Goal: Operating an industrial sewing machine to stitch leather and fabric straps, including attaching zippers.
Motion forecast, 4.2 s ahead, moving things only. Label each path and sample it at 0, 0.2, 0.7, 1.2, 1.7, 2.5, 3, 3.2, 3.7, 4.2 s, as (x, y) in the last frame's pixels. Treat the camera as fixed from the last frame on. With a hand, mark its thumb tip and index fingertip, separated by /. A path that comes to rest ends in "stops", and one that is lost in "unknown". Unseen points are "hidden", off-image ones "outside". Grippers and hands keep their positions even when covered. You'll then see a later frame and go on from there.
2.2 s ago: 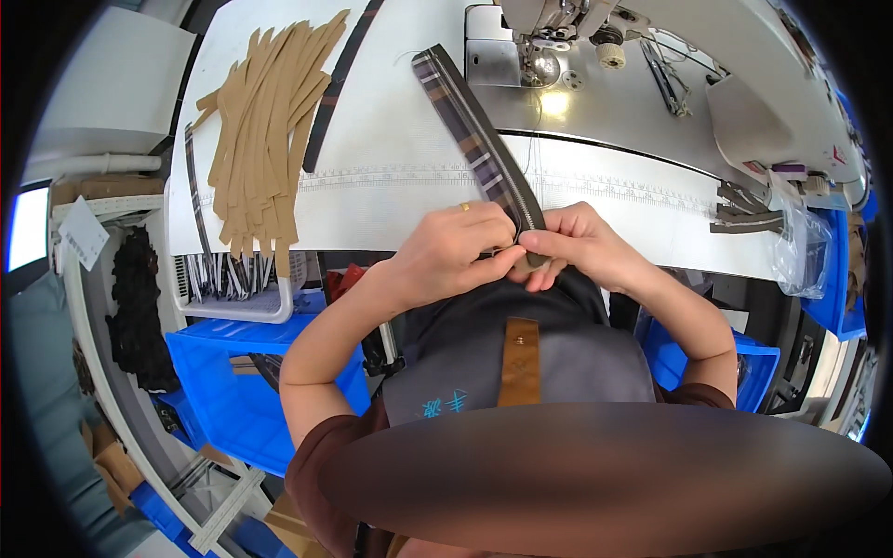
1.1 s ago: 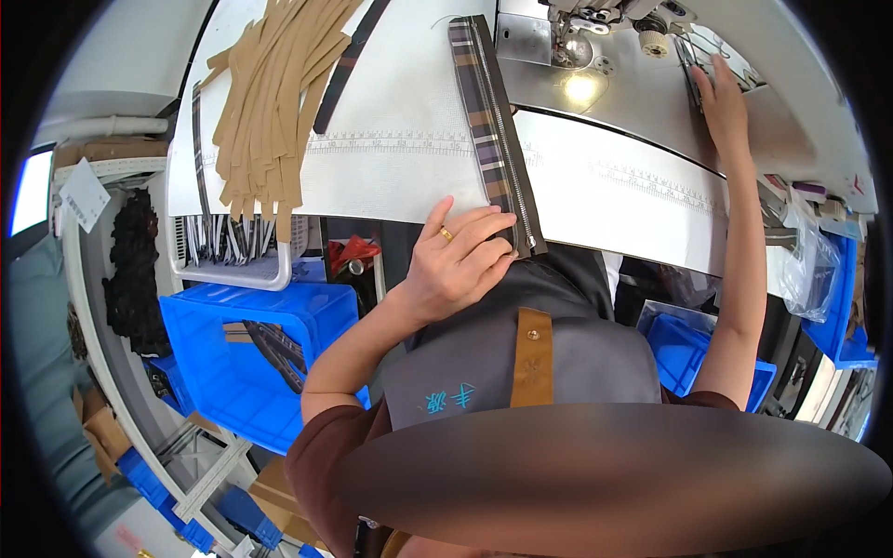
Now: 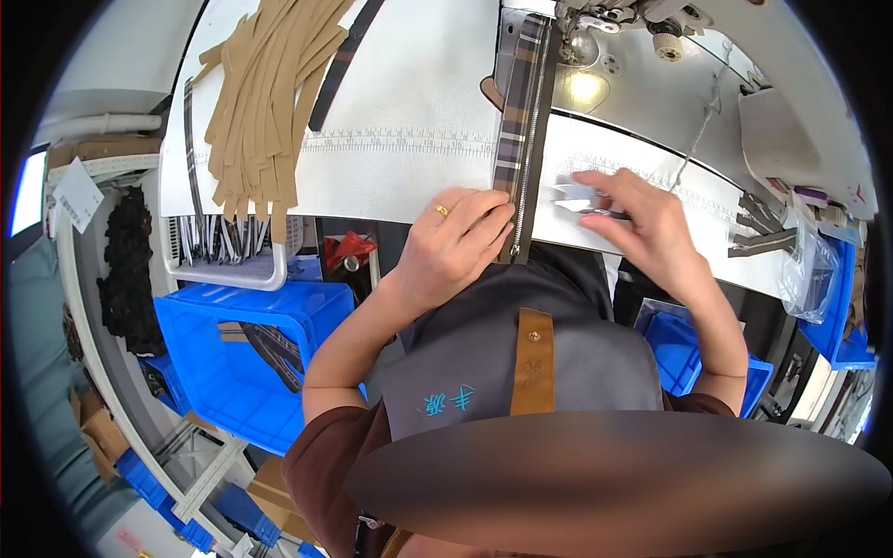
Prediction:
metal thread snips: (589, 201) (561, 190) (553, 180) (545, 177) (555, 188) (555, 223) (557, 212) (549, 207) (559, 206) (551, 195)
left hand: (497, 226)/(508, 205) (499, 225)/(508, 205) (506, 226)/(508, 208) (502, 224)/(513, 199) (500, 224)/(513, 196) (515, 179)/(494, 172) (509, 188)/(511, 178) (510, 187)/(513, 179) (504, 170)/(510, 160) (506, 173)/(511, 163)
right hand: (597, 210)/(589, 177) (565, 203)/(555, 169) (561, 194)/(551, 163) (556, 194)/(545, 164) (551, 208)/(546, 173) (548, 243)/(561, 205) (551, 224)/(571, 200) (545, 217)/(562, 196) (550, 218)/(567, 195) (543, 205)/(565, 188)

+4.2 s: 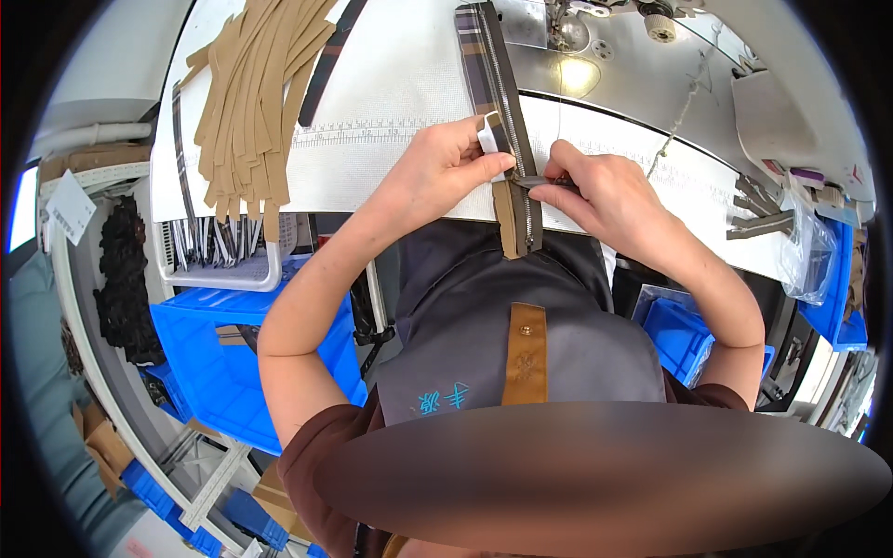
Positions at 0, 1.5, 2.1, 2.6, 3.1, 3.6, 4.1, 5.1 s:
plaid strap with zipper: (505, 123) (514, 122) (510, 124) (513, 123) (514, 128) (525, 136) (537, 140) (477, 133)
metal thread snips: (547, 181) (536, 188) (557, 184) (554, 182) (571, 198) (647, 124) stops
left hand: (500, 161)/(505, 151) (513, 157)/(504, 150) (511, 165)/(503, 155) (514, 169)/(503, 156) (494, 212)/(519, 179) (486, 224)/(511, 206) (487, 229)/(513, 206) (485, 228)/(503, 204)
right hand: (539, 192)/(561, 174) (535, 197)/(552, 182) (549, 194)/(573, 183) (547, 191)/(570, 178) (569, 205)/(585, 188) (554, 202)/(540, 189) (557, 193)/(551, 188) (521, 175)/(504, 158)

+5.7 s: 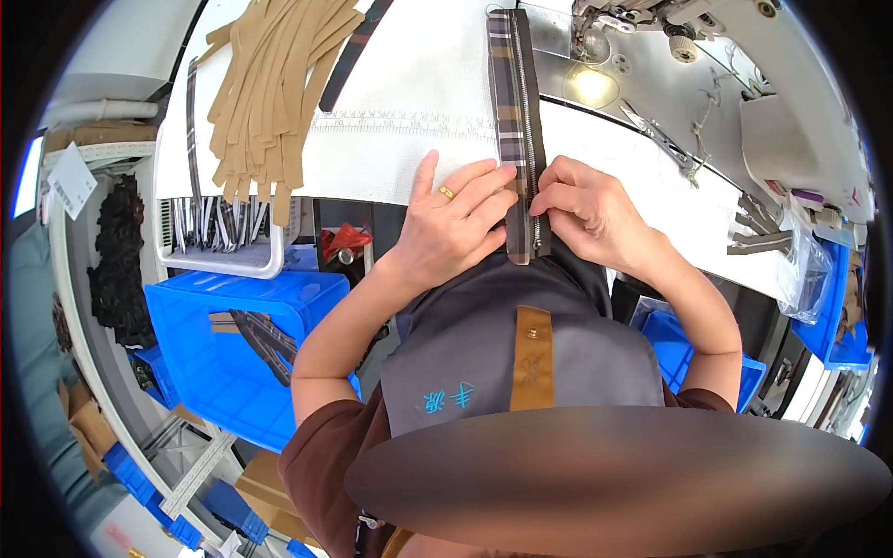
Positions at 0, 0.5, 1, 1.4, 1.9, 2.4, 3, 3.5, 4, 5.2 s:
plaid strap with zipper: (518, 131) (521, 128) (522, 126) (523, 125) (521, 123) (520, 128) (553, 138) (573, 126) (567, 131) (568, 135)
left hand: (495, 226)/(506, 199) (493, 227)/(507, 196) (494, 229)/(506, 197) (489, 228)/(507, 196) (490, 227)/(506, 195) (501, 221)/(523, 191) (478, 123)/(508, 123) (500, 140)/(523, 130) (479, 125)/(515, 116) (480, 128)/(519, 123)
right hand: (556, 207)/(540, 201) (547, 201)/(541, 189) (543, 210)/(549, 201) (577, 284)/(590, 279) (559, 197)/(563, 187) (574, 187)/(557, 176) (560, 160)/(559, 137) (533, 167)/(532, 149) (549, 167)/(550, 150) (570, 154)/(573, 147)

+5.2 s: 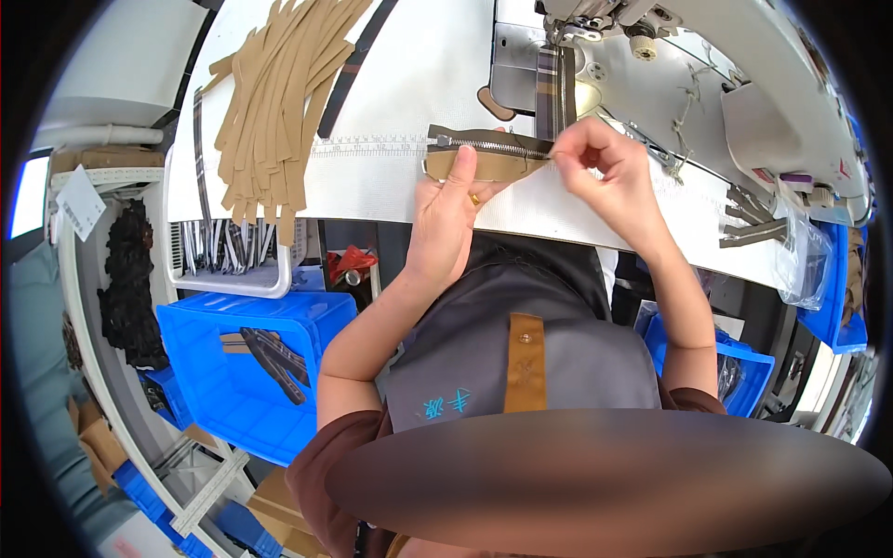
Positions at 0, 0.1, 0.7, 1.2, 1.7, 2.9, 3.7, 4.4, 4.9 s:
plaid strap with zipper: (547, 145) (553, 145) (543, 143) (536, 152) (538, 167) (529, 153) (536, 163) (548, 154) (544, 144)
left hand: (463, 146)/(501, 139) (463, 145)/(503, 137) (468, 151)/(483, 137) (488, 169)/(493, 154) (493, 156)/(504, 156) (475, 157)/(472, 147) (478, 155)/(483, 148) (481, 162)/(493, 152) (455, 152)/(466, 143)
right hand: (551, 163)/(553, 157) (567, 167)/(566, 160) (558, 189)/(558, 187) (531, 177)/(529, 178) (537, 200)/(530, 195) (543, 196)/(541, 190) (532, 200)/(532, 186) (530, 189)/(533, 177) (545, 248)/(540, 236)

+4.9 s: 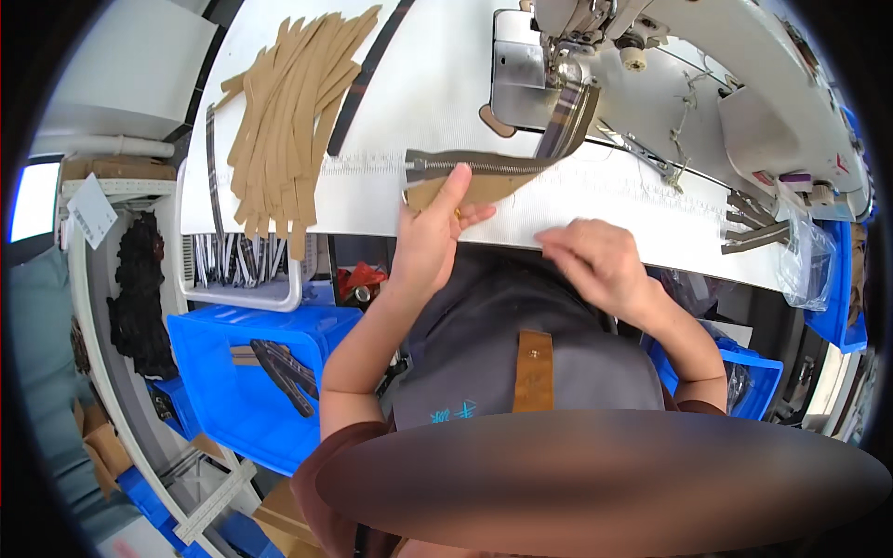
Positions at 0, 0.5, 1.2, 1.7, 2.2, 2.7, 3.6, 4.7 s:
plaid strap with zipper: (544, 159) (532, 177) stops
metal thread snips: (645, 153) (645, 153) (645, 153) (605, 184) (562, 220) (563, 209) (566, 218) (560, 222)
left hand: (459, 169)/(469, 160) (509, 245)/(527, 213) (487, 248)/(515, 236) (511, 259)/(522, 237) (511, 250)/(519, 238) (509, 247)/(519, 236) (510, 209)/(515, 201) (507, 224)/(517, 212)
right hand: (547, 260)/(542, 249) (566, 205)/(566, 196) (584, 218)/(581, 193) (621, 194)/(610, 171) (565, 235)/(570, 209) (562, 227)/(572, 204) (566, 231)/(575, 211) (559, 235)/(573, 221)

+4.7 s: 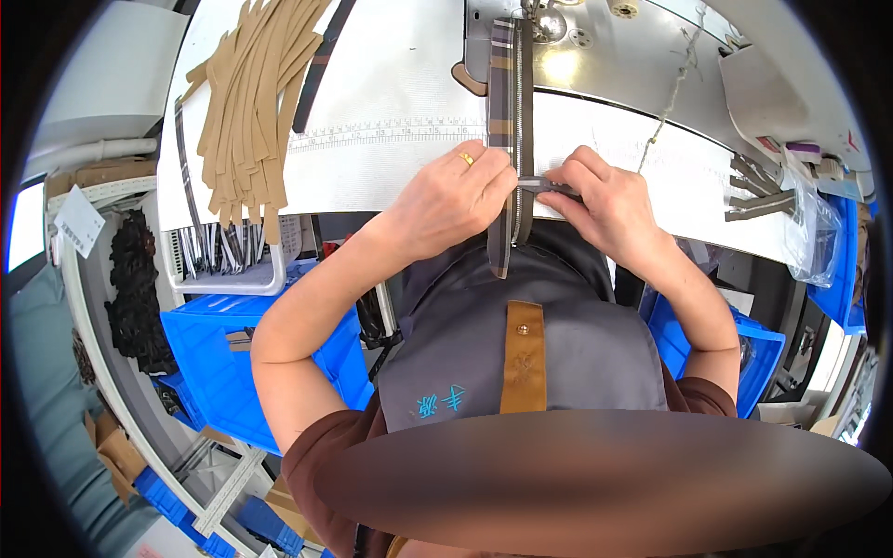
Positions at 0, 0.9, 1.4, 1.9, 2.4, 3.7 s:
plaid strap with zipper: (511, 137) (529, 144) (524, 148) (526, 148) (527, 148) (351, 183)
metal thread snips: (547, 186) (592, 147) (562, 167) (557, 168) (555, 169) (675, 124)
left hand: (490, 189)/(500, 175) (460, 140)/(495, 142) (471, 149)/(495, 140) (478, 143)/(502, 131) (511, 172)/(508, 150) (288, 172)/(288, 156)
right hand: (548, 199)/(562, 184) (582, 161)/(593, 132) (540, 173)/(558, 147) (540, 175)/(558, 152) (535, 173)/(552, 157) (532, 108)/(532, 57)

